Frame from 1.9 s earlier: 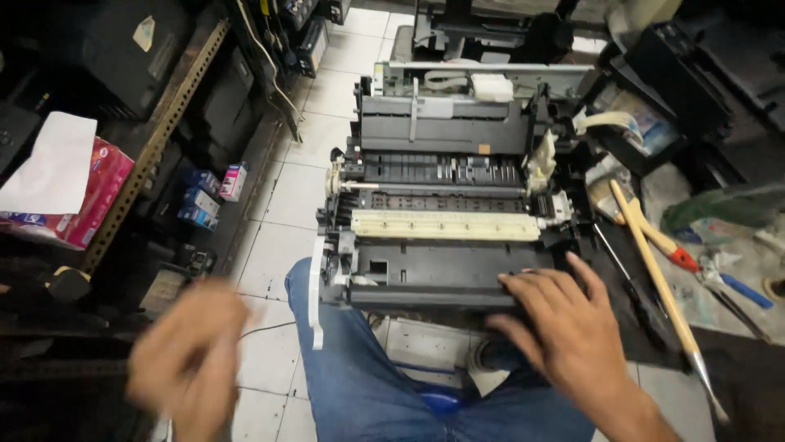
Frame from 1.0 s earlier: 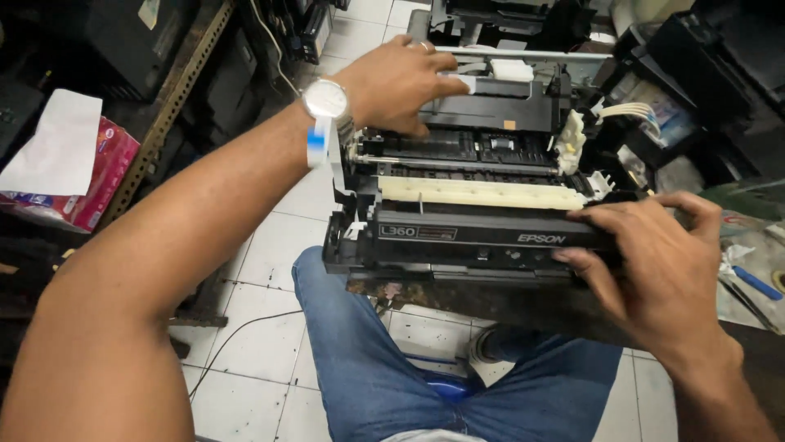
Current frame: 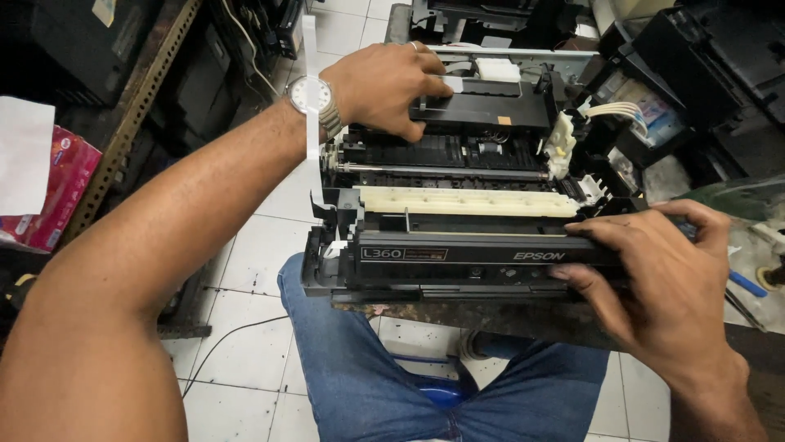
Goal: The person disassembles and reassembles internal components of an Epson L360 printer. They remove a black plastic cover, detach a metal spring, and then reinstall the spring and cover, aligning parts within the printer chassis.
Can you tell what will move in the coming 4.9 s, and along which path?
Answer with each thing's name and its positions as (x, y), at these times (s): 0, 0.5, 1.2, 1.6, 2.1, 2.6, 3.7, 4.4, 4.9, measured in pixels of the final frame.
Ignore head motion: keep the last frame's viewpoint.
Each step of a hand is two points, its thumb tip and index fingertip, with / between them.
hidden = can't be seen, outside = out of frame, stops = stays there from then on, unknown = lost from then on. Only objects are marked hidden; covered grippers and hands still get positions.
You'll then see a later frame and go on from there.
Epson L360 printer chassis: (466, 192) (464, 192) (456, 213) (464, 215) stops
black ribbed plastic cover: (464, 106) (467, 100) (461, 126) (462, 127) (464, 128) (471, 109) (473, 110) (476, 55) (468, 39)
left hand: (426, 134)/(450, 89) (430, 123)/(452, 87) (420, 161)/(461, 107) (438, 168)/(483, 111) (442, 156)/(478, 108) (449, 141)/(471, 97) (433, 137)/(470, 101) (427, 41)/(465, 22) (431, 20)/(433, 2)
right hand: (554, 264)/(581, 234) (552, 274)/(574, 241) (511, 327)/(533, 301) (558, 285)/(541, 257) (524, 204)/(500, 160) (499, 191)/(491, 142) (499, 182)/(494, 135) (521, 165)/(492, 140) (512, 154)/(491, 142)

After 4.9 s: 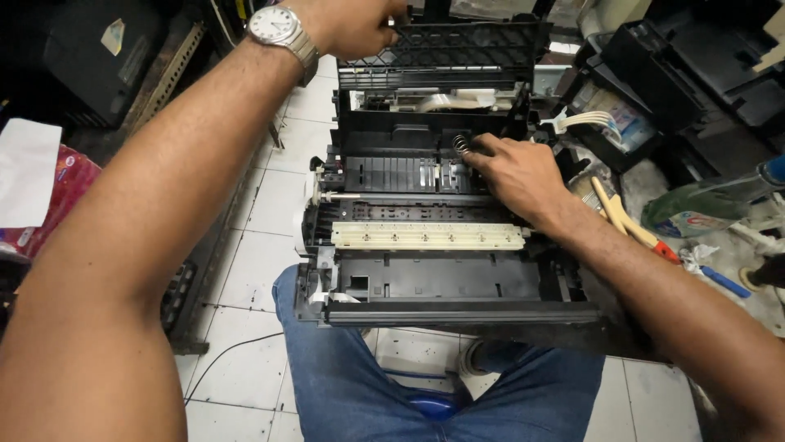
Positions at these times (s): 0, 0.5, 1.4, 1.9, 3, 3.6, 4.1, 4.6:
right hand: (485, 162)/(464, 151) (475, 163)/(462, 153) (477, 162)/(474, 159) (474, 164)/(471, 159) (473, 157)/(468, 140) (470, 162)/(467, 140) (467, 151)/(467, 135) (474, 154)/(469, 146)

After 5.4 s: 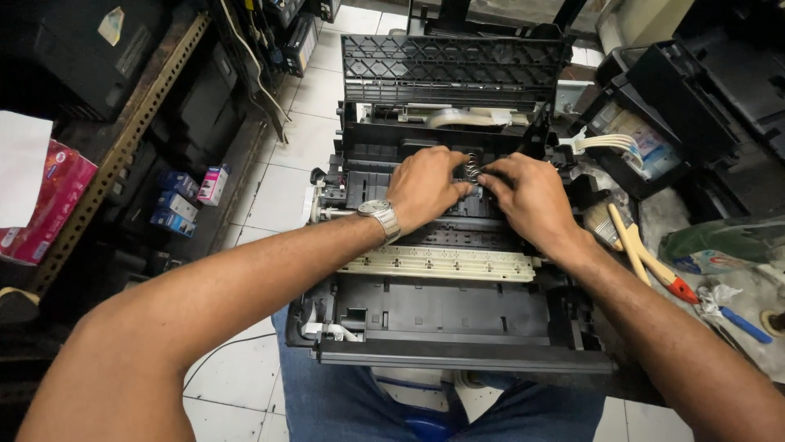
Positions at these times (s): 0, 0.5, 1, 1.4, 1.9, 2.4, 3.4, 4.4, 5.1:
left hand: (467, 187)/(468, 160) (471, 191)/(467, 162) (464, 185)/(452, 172) (452, 185)/(452, 173) (449, 177)/(453, 166) (458, 162)/(458, 154) (461, 166)/(462, 140) (466, 157)/(463, 138) (470, 155)/(463, 140)

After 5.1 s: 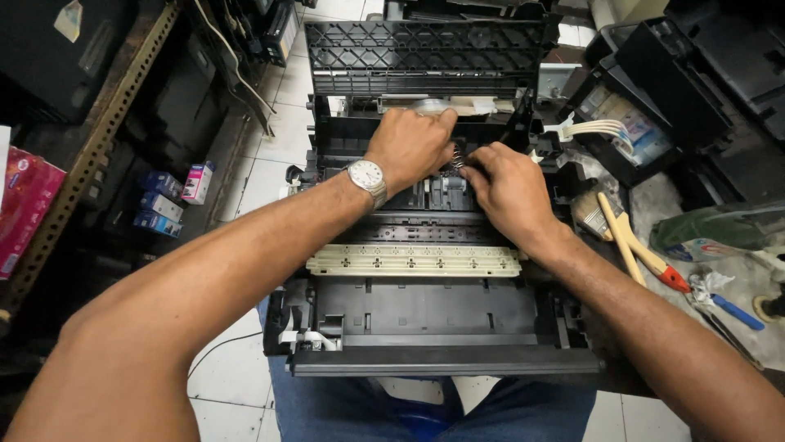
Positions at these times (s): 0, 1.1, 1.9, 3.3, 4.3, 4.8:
Epson L360 printer chassis: (429, 244) (429, 244) (453, 260) (450, 259) (444, 254) (442, 251)
metal coil spring: (457, 160) (544, 198) (453, 158) (443, 150) stops
left hand: (450, 147)/(441, 130) (285, 275)/(283, 257) (297, 383)/(280, 347) (314, 358)/(276, 331) (323, 367)/(275, 330) (324, 365)/(275, 332)
right hand: (467, 169)/(468, 165) (549, 229)/(557, 225) (465, 178)/(473, 165) (446, 167)/(455, 162) (451, 165)/(444, 145) (447, 169)/(454, 150)

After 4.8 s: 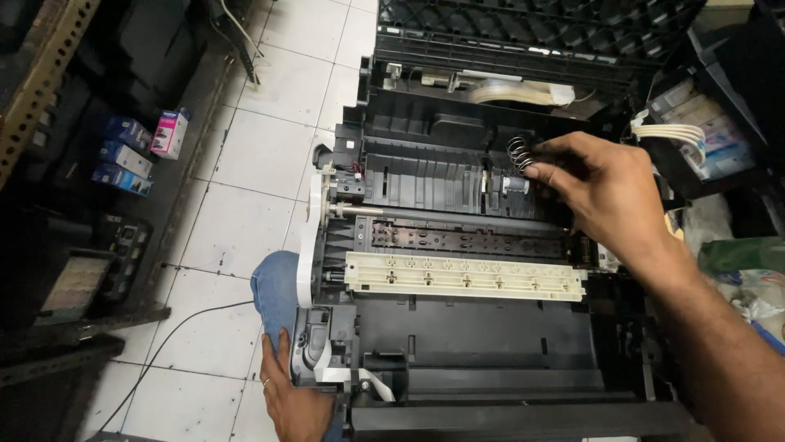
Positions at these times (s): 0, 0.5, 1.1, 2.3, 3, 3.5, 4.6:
Epson L360 printer chassis: (483, 258) (484, 257) (498, 269) stops
black ribbed plastic cover: (525, 34) (525, 34) (525, 34) (532, 88) (527, 113) (521, 143) (508, 107)
metal coil spring: (520, 153) (517, 152) (527, 155) (543, 164) (532, 164) hidden (532, 170)
left hand: (336, 368)/(280, 330) (332, 363)/(281, 329) (268, 359)/(248, 336) (557, 100)/(576, 84) (528, 136)/(625, 66) (527, 193)/(613, 78) (624, 157)/(595, 131)
right hand: (527, 175)/(536, 151) (523, 174)/(529, 142) (532, 176)/(537, 147) (547, 173)/(538, 162) (541, 167)/(549, 173) (556, 167)/(565, 148) (535, 189)/(542, 154)

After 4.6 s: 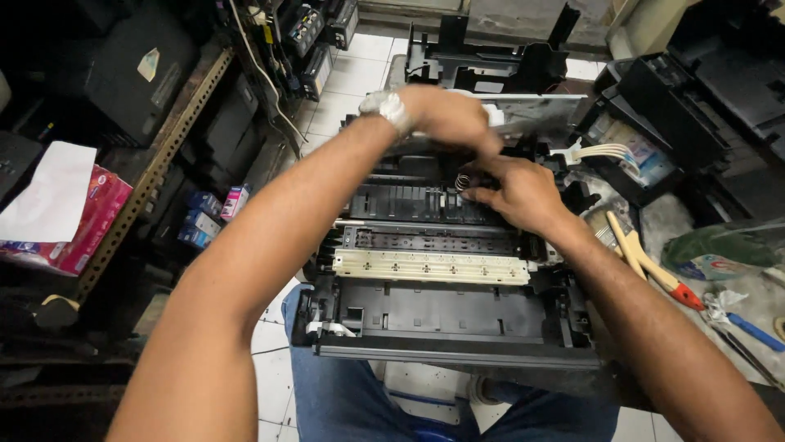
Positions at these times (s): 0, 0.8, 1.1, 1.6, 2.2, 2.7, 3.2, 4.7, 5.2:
black ribbed plastic cover: (423, 138) (389, 184) (409, 210) (411, 226) (410, 219) (399, 196) (403, 189) (419, 154) (413, 153)
metal coil spring: (464, 183) (539, 201) (550, 218) (506, 219) (481, 210) (457, 186) (454, 183) hidden hidden
left hand: (492, 157)/(481, 145) (429, 205)/(455, 186) (450, 233)/(457, 226) (468, 282)/(474, 263) (458, 257)/(465, 242) (439, 230)/(444, 218) (442, 217)/(444, 206) (359, 137)/(363, 122) (325, 121)/(348, 120)
right hand: (464, 195)/(472, 172) (558, 202)/(550, 172) (541, 247)/(546, 228) (499, 242)/(517, 228) (479, 228)/(480, 193) (463, 191)/(458, 180) (457, 239)/(461, 184) (466, 181)/(470, 168) (462, 179)/(467, 167)

